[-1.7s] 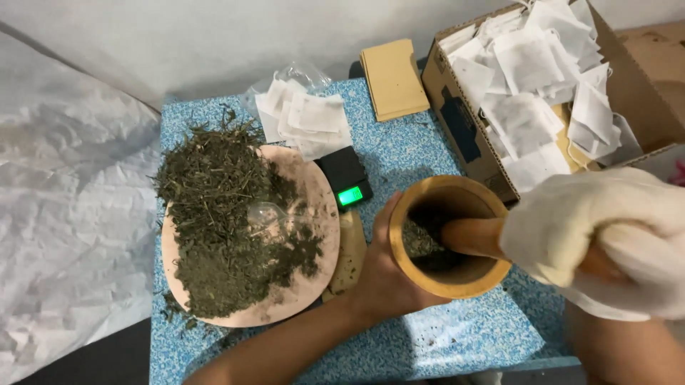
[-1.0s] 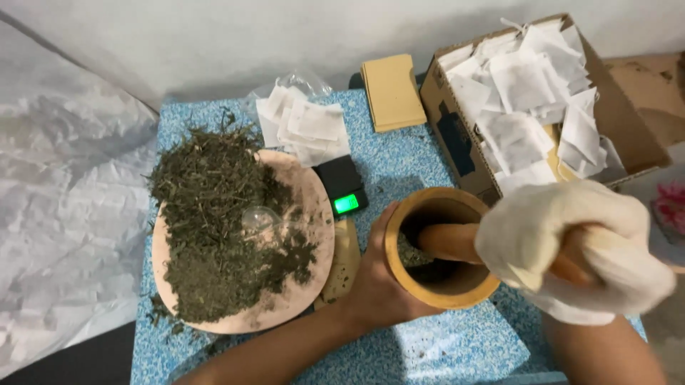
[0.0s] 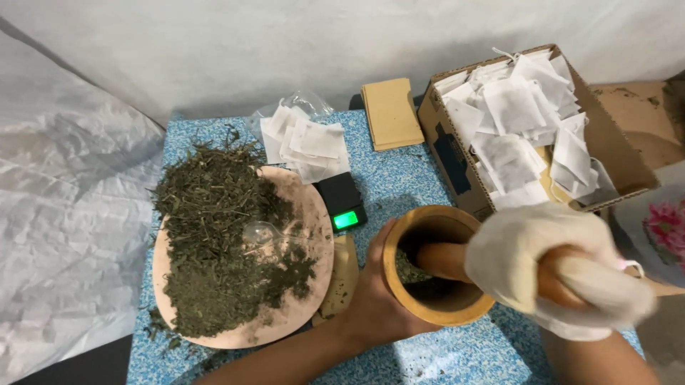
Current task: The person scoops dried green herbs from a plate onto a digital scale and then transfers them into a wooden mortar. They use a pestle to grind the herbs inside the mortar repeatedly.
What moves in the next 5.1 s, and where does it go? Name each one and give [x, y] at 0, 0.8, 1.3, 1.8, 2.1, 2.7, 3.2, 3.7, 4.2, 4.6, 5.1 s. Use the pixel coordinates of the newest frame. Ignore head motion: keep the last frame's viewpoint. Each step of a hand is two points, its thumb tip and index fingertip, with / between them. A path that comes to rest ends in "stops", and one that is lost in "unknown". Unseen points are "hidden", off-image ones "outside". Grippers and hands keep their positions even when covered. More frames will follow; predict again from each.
wooden pestle: [498, 268] [507, 264] [490, 282] [501, 294] [502, 299] [504, 279] [495, 255] [484, 249] [470, 264] [477, 277] [467, 290]
right hand: [549, 288]/[519, 300] [544, 268]/[531, 296] [540, 299]/[518, 318] [608, 294]/[581, 328] [587, 306]/[535, 337] [552, 304]/[542, 320] [542, 271]/[523, 290] [537, 265]/[510, 279] [538, 279]/[503, 286] [527, 301]/[501, 311] [501, 289]/[496, 314]

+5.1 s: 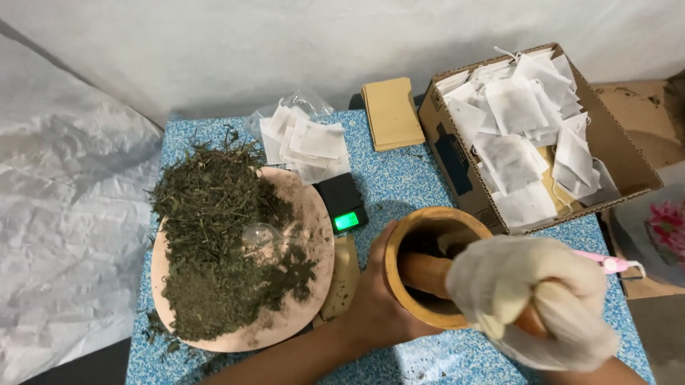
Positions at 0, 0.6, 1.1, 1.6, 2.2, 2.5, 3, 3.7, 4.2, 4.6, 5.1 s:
wooden mortar: [442, 267] [442, 266] [443, 270] [440, 268] [439, 266] [439, 267] [439, 256] [450, 226] [439, 225] [438, 233] [439, 227]
wooden pestle: [471, 291] [478, 288] [481, 296] [485, 294] [489, 279] [498, 278] [504, 250] [496, 229] [506, 228] [509, 236] [501, 223]
left hand: [457, 317]/[411, 233] [452, 318]/[402, 227] [453, 318]/[420, 234] [452, 314]/[404, 232] [449, 313]/[399, 231] [453, 315]/[415, 230] [452, 304]/[394, 217] [471, 266]/[422, 197] [457, 266]/[404, 197] [459, 272]/[401, 193] [455, 273]/[388, 195]
right hand: [505, 290]/[501, 315] [510, 263]/[502, 287] [504, 283]/[484, 300] [514, 272]/[497, 299] [522, 253]/[513, 304] [496, 284]/[505, 298] [517, 266]/[525, 248] [507, 224]/[512, 216] [552, 187]/[529, 219] [498, 242]/[509, 239] [497, 237]/[508, 228]

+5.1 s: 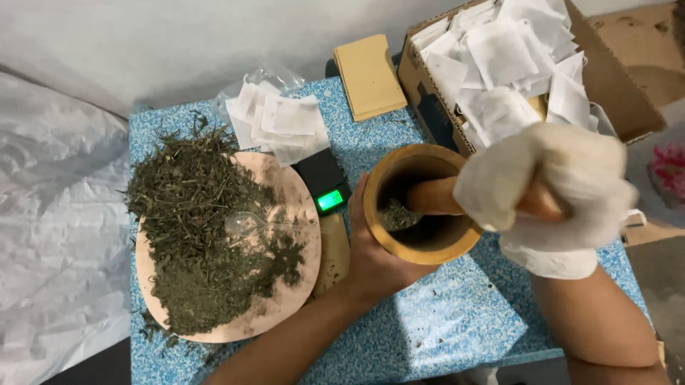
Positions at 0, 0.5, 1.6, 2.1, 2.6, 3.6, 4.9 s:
wooden pestle: [482, 199] [479, 211] [449, 212] [472, 197] [478, 195] [473, 197] [449, 210]
left hand: [445, 250]/[364, 178] [454, 257]/[385, 202] [411, 245]/[394, 198] [412, 244]/[390, 202] [413, 245]/[387, 204] [414, 247]/[390, 201] [409, 254]/[376, 188]
right hand: [479, 214]/[489, 204] [482, 214]/[498, 215] [465, 222]/[474, 198] [510, 191]/[494, 203] [485, 183]/[485, 174] [475, 185]/[483, 187] [423, 215]/[429, 202]

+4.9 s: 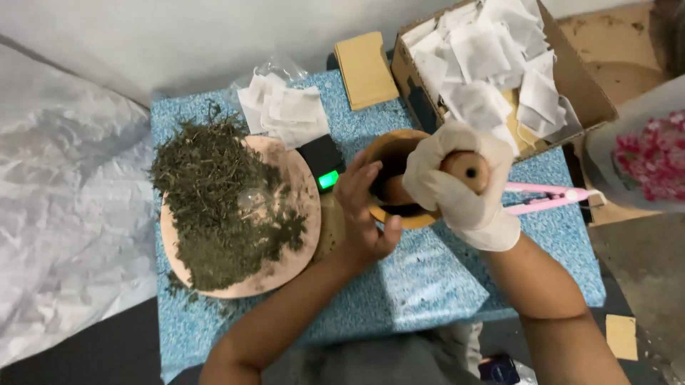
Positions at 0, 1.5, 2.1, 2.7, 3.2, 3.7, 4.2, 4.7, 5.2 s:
wooden mortar: [405, 180] [424, 181] stops
wooden pestle: [431, 182] [443, 168] [451, 172] [463, 151] [439, 166] [433, 179] [456, 174] [463, 176] [453, 169]
left hand: [401, 221]/[378, 166] [417, 223]/[391, 161] [417, 224]/[393, 164] [414, 220]/[392, 161] [412, 226]/[387, 167] [414, 225]/[391, 165] [414, 224]/[391, 164] [412, 227]/[393, 167] [414, 225]/[397, 168]
right hand: [411, 184]/[417, 176] [424, 160]/[425, 172] [445, 174]/[446, 181] [454, 148]/[463, 151] [425, 170]/[436, 157] [413, 193]/[420, 177] [449, 176]/[455, 173] [440, 174]/[442, 179] [432, 181]/[436, 179]

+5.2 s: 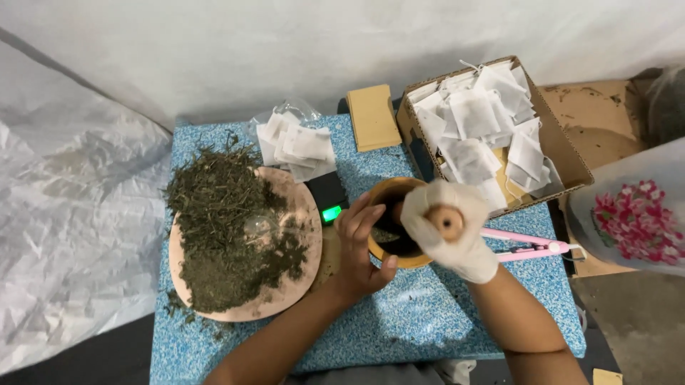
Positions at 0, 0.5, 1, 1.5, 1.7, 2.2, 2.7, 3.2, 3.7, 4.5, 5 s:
wooden pestle: [424, 218] [408, 235] [410, 243] [427, 247] [433, 245] [430, 244] [434, 225] [425, 224] [417, 240] [435, 234] [436, 229]
left hand: [396, 259]/[382, 208] [395, 260]/[378, 207] [396, 263]/[379, 208] [396, 267]/[381, 209] [395, 264]/[381, 209] [389, 262]/[382, 208] [379, 251]/[384, 209] stops
right hand: [407, 227]/[411, 225] [396, 259]/[398, 248] [399, 267]/[405, 259] [407, 257]/[405, 235] [422, 264]/[424, 245] [419, 254]/[410, 254] [433, 215]/[432, 245] [456, 220]/[423, 244] [427, 228]/[420, 260] [465, 214]/[441, 249] [443, 222]/[434, 246]

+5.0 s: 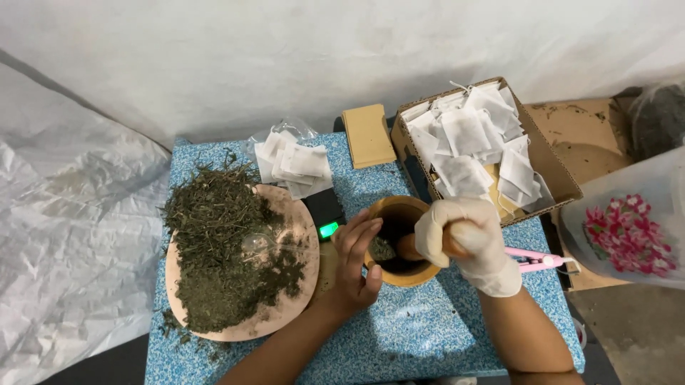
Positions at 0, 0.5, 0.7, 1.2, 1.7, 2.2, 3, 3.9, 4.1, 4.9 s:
wooden pestle: [435, 244] [423, 237] [423, 243] [416, 256] [418, 271] [430, 270] [429, 250] [423, 240] [410, 252] [414, 258]
right hand: [442, 237]/[433, 261] [459, 245]/[424, 262] [460, 252]/[423, 266] [435, 249]/[413, 281] [427, 284]/[417, 297] [447, 275]/[432, 286] [436, 241]/[420, 267] [456, 243]/[418, 259] [431, 255]/[412, 277] [432, 258]/[417, 273]

